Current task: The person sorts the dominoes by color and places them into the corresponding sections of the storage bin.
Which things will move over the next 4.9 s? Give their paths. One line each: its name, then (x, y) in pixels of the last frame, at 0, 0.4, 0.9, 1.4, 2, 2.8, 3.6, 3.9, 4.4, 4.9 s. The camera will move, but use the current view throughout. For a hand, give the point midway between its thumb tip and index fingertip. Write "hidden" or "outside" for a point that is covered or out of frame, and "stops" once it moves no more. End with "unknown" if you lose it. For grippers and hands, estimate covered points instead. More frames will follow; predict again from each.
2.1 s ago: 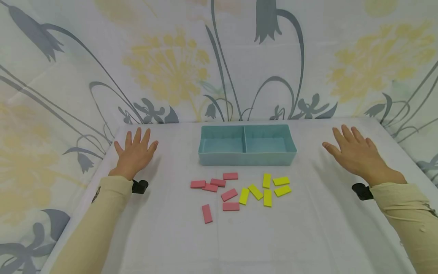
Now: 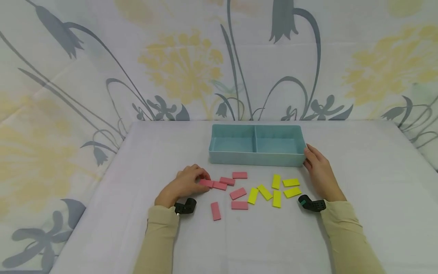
pink domino: (206, 183) (207, 176) (197, 161) (193, 152) (187, 144) (219, 142) (235, 154) (236, 156) (240, 158) (243, 161)
left hand: (211, 184) (212, 177) (202, 161) (194, 150) (188, 144) (217, 142) (237, 153) (239, 154) (247, 162) (246, 164)

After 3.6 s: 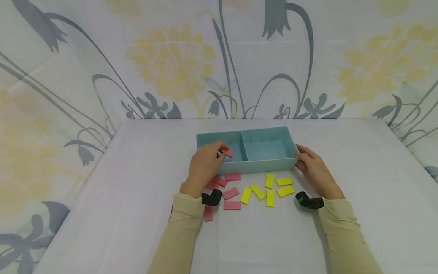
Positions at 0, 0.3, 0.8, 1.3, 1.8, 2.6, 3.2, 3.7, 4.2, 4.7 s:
pink domino: (228, 153) (229, 155) (233, 158) (236, 160) hidden hidden hidden hidden hidden hidden
left hand: (229, 152) (232, 153) (240, 161) (239, 163) (236, 157) (227, 152) (224, 167) (220, 173) (219, 178) (220, 178)

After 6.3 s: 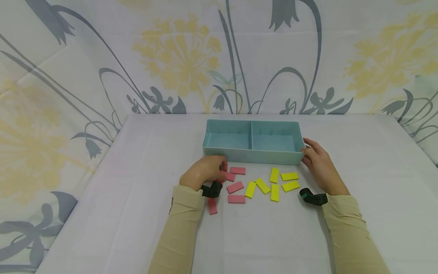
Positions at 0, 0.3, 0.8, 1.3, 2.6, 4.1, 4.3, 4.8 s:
pink domino: (229, 176) (230, 175) (229, 172) (227, 169) (230, 157) (218, 139) stops
left hand: (227, 174) (228, 175) (229, 173) (225, 168) (228, 154) (216, 142) stops

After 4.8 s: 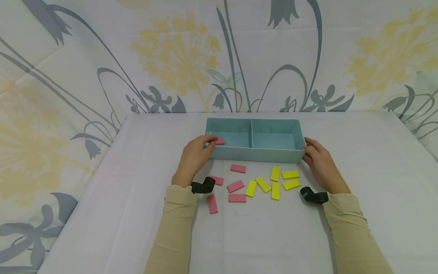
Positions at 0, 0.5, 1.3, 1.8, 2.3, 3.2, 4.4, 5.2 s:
left hand: (218, 141) (218, 139) (218, 141) (219, 142) (231, 151) (236, 163) (239, 171) (237, 169)

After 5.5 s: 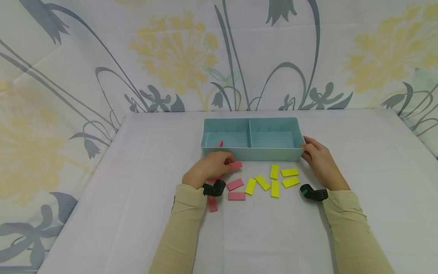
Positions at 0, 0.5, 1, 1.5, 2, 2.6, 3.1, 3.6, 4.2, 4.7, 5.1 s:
pink domino: (235, 165) (234, 162) (234, 156) (234, 152) (232, 145) (231, 143) (226, 139) (224, 137) (221, 133) (224, 137) (229, 137)
left hand: (235, 166) (234, 162) (235, 156) (235, 152) (234, 146) (230, 142) (226, 141) (225, 139) (223, 136) stops

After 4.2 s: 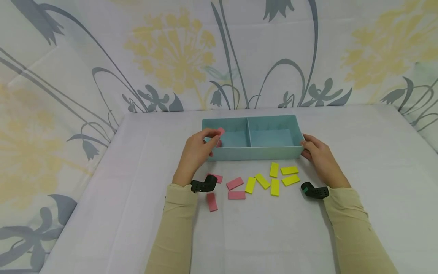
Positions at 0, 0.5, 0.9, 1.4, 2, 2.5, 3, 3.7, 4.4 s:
left hand: (222, 135) (222, 135) (222, 135) (222, 135) (226, 139) (233, 149) (235, 161) (241, 170) (244, 179)

